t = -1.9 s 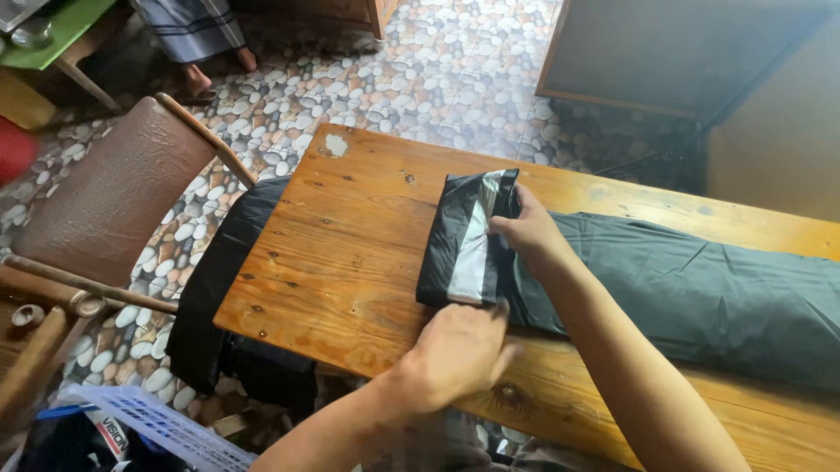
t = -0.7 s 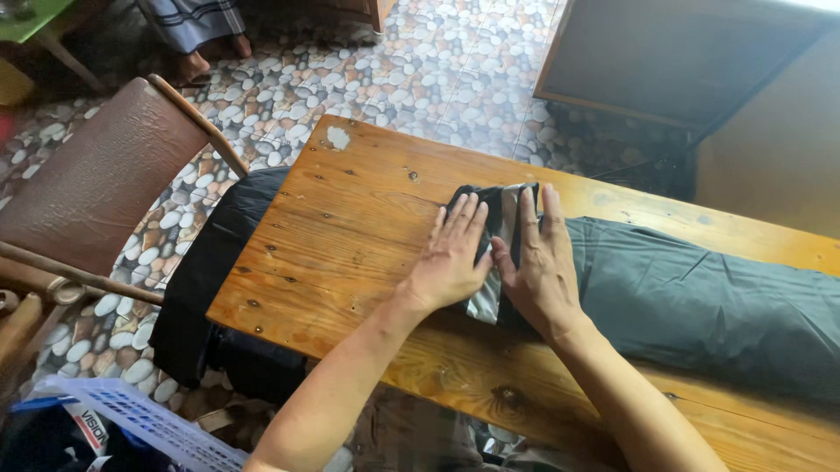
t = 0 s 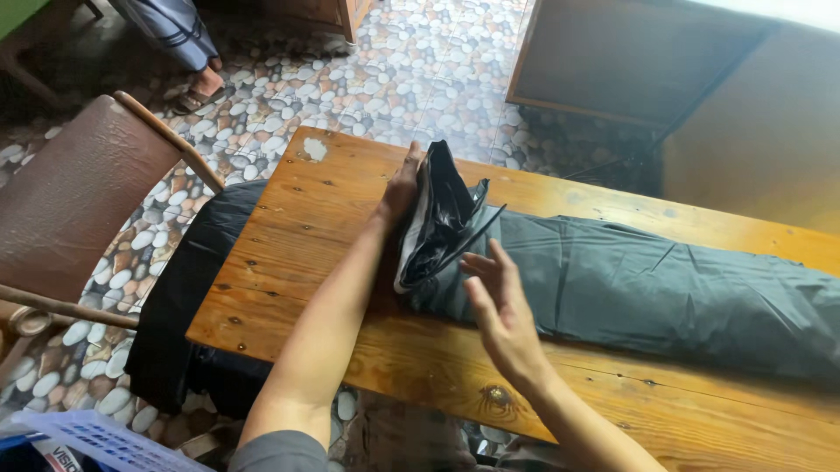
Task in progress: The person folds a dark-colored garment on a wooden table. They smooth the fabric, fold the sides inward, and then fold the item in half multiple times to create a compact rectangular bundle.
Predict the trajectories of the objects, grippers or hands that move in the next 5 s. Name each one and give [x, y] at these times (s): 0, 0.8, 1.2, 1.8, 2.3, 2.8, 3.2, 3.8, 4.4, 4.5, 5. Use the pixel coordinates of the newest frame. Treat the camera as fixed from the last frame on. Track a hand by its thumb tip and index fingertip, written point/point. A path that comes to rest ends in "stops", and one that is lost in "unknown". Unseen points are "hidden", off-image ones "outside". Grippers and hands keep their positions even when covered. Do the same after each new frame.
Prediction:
dark green raincoat with reflective stripe: [623, 286] [591, 275] [583, 269] [595, 278] [596, 279] [602, 280] [593, 273] [593, 272] [600, 269] [602, 267] [612, 271]
left hand: [417, 137]/[436, 156] [378, 142]/[428, 163] [367, 147]/[402, 175] [333, 163]/[369, 190] [404, 272]/[371, 268] [399, 274]/[373, 253] [397, 282]/[353, 238] [398, 277]/[374, 260] [404, 281]/[406, 249] [403, 281]/[408, 252] [408, 286]/[419, 257]
right hand: [473, 287]/[498, 243] [396, 265]/[412, 225] [412, 244]/[418, 212] [410, 241]/[417, 208] [404, 240]/[416, 210] [423, 212]/[415, 166] [415, 207]/[393, 181] [411, 210]/[394, 187] [425, 163]/[426, 152] [449, 123]/[446, 150] [409, 181]/[427, 184]

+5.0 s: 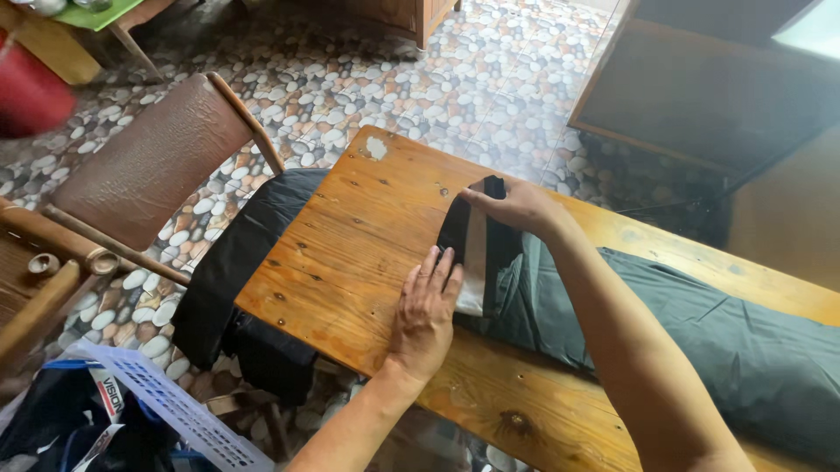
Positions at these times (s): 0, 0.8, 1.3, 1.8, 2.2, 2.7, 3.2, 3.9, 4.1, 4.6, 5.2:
dark green raincoat with reflective stripe: [659, 319] [665, 318] [662, 320] [656, 318] [662, 323] [678, 332] [675, 334] [691, 339] [697, 344] [702, 348] [718, 351]
left hand: [443, 296]/[459, 269] [447, 308]/[475, 283] [455, 307]/[473, 288] [487, 342]/[491, 296] [492, 342]/[489, 299] [479, 349]/[481, 317] [463, 297]/[439, 281] [494, 308]/[471, 265] [494, 311]/[469, 256] [489, 310]/[474, 250] [523, 341]/[526, 276]
right hand: [461, 194]/[477, 199] [501, 208]/[487, 204] [454, 207]/[475, 206] [456, 214]/[473, 196] [464, 205]/[476, 182] [461, 239]/[480, 209] [463, 235]/[480, 207] [513, 227]/[524, 193] [518, 227]/[525, 194] [530, 218]/[530, 203] [548, 246]/[547, 237]

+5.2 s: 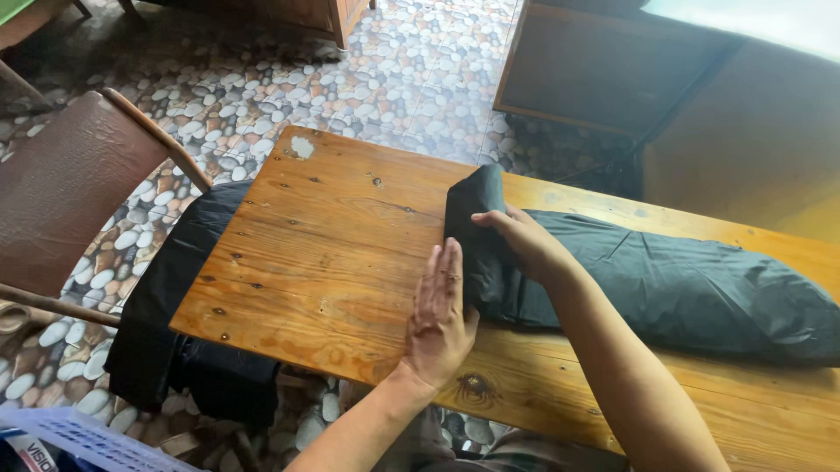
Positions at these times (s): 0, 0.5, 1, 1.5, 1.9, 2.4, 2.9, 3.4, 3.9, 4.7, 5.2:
left hand: [468, 309]/[459, 246] [449, 302]/[458, 252] [450, 301]/[467, 258] [460, 316]/[470, 258] [506, 237]/[501, 202] [506, 244]/[503, 213] [503, 243]/[513, 207] [528, 247]/[535, 211] [539, 251]/[540, 218] [543, 248]/[543, 214] [547, 247]/[546, 209]
right hand: [478, 218]/[478, 210] [482, 230]/[520, 197] [511, 239]/[537, 204] [518, 244]/[519, 215] [515, 244]/[519, 213] [506, 259]/[515, 229] [504, 259]/[515, 229] [544, 254]/[556, 227] [574, 255]/[582, 228] [512, 317]/[536, 311] [528, 315]/[537, 312]

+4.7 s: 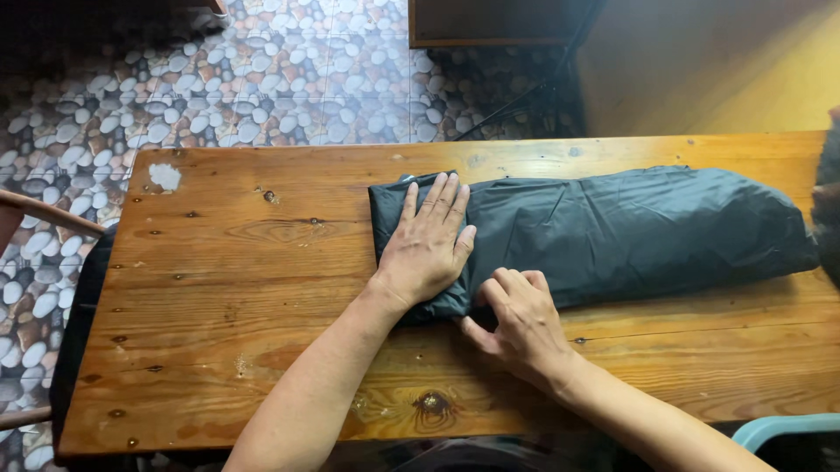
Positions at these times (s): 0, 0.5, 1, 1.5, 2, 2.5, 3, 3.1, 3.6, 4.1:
dark green raincoat with reflective stripe: [580, 241] [583, 242] [584, 242] [582, 250] [582, 247] [593, 247] [591, 246] [593, 242] [631, 243] [638, 238]
left hand: [474, 232]/[467, 189] [477, 231]/[468, 185] [477, 234]/[471, 187] [492, 243]/[466, 206] [490, 241]/[464, 208] [438, 208]/[435, 182] [403, 266]/[377, 263] [407, 268]/[386, 261] [511, 310]/[483, 231] [516, 312]/[501, 238]
right hand: [458, 318]/[481, 305] [473, 315]/[481, 311] [452, 323]/[458, 278] [581, 272]/[589, 230] [546, 266]/[557, 226] [441, 305]/[446, 259] [467, 297]/[452, 267] [468, 297]/[453, 268] [507, 296]/[495, 261] [540, 257]/[555, 208]

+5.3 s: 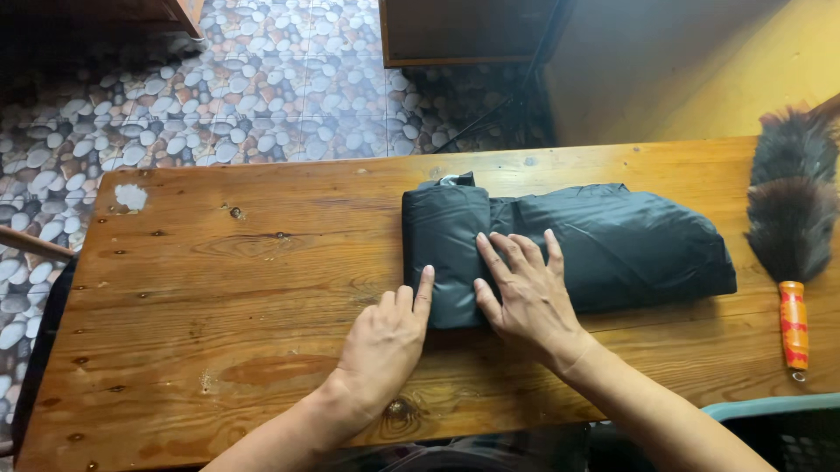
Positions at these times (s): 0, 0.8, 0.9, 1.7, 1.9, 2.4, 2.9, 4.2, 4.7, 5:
dark green raincoat with reflective stripe: [567, 250] [566, 254] [567, 254] [562, 253] [561, 252] [551, 260] [549, 253] [547, 255] stops
left hand: [412, 320]/[429, 268] [485, 207]/[457, 194] [485, 201]/[459, 195] [482, 182]/[468, 172] [492, 231]/[470, 205] [498, 264]/[484, 219] [533, 283]/[516, 223] [565, 247]/[549, 207] [576, 247]/[552, 202] [572, 252]/[548, 206]
right hand: [477, 284]/[480, 237] [470, 287]/[476, 239] [470, 287]/[476, 238] [481, 333]/[475, 268] [488, 328]/[477, 267] [538, 275]/[545, 223] [569, 243]/[582, 197] [579, 223]/[580, 196] [573, 208]/[581, 198] [622, 182]/[615, 169]

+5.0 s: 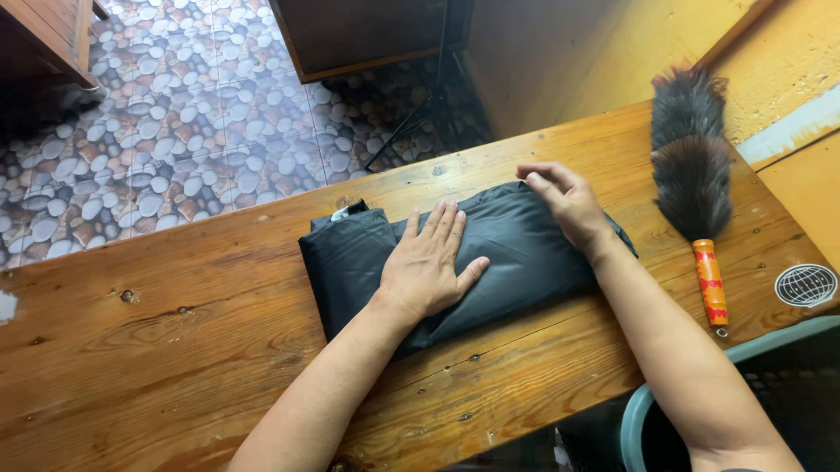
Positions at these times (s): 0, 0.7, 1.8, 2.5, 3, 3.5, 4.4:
dark green raincoat with reflective stripe: [466, 266] [468, 269] [463, 267] [470, 267] [421, 276] [408, 277] [399, 284]
left hand: [490, 262]/[462, 216] [488, 263]/[461, 217] [487, 260]/[462, 216] [486, 261]/[462, 216] [465, 264]/[453, 206] [421, 191]/[430, 171] [405, 367]/[381, 287]
right hand: [528, 178]/[520, 165] [626, 165]/[606, 166] [504, 265]/[524, 271] [507, 264]/[530, 258] [509, 305]/[489, 257] [452, 331]/[434, 260] [430, 286]/[414, 256]

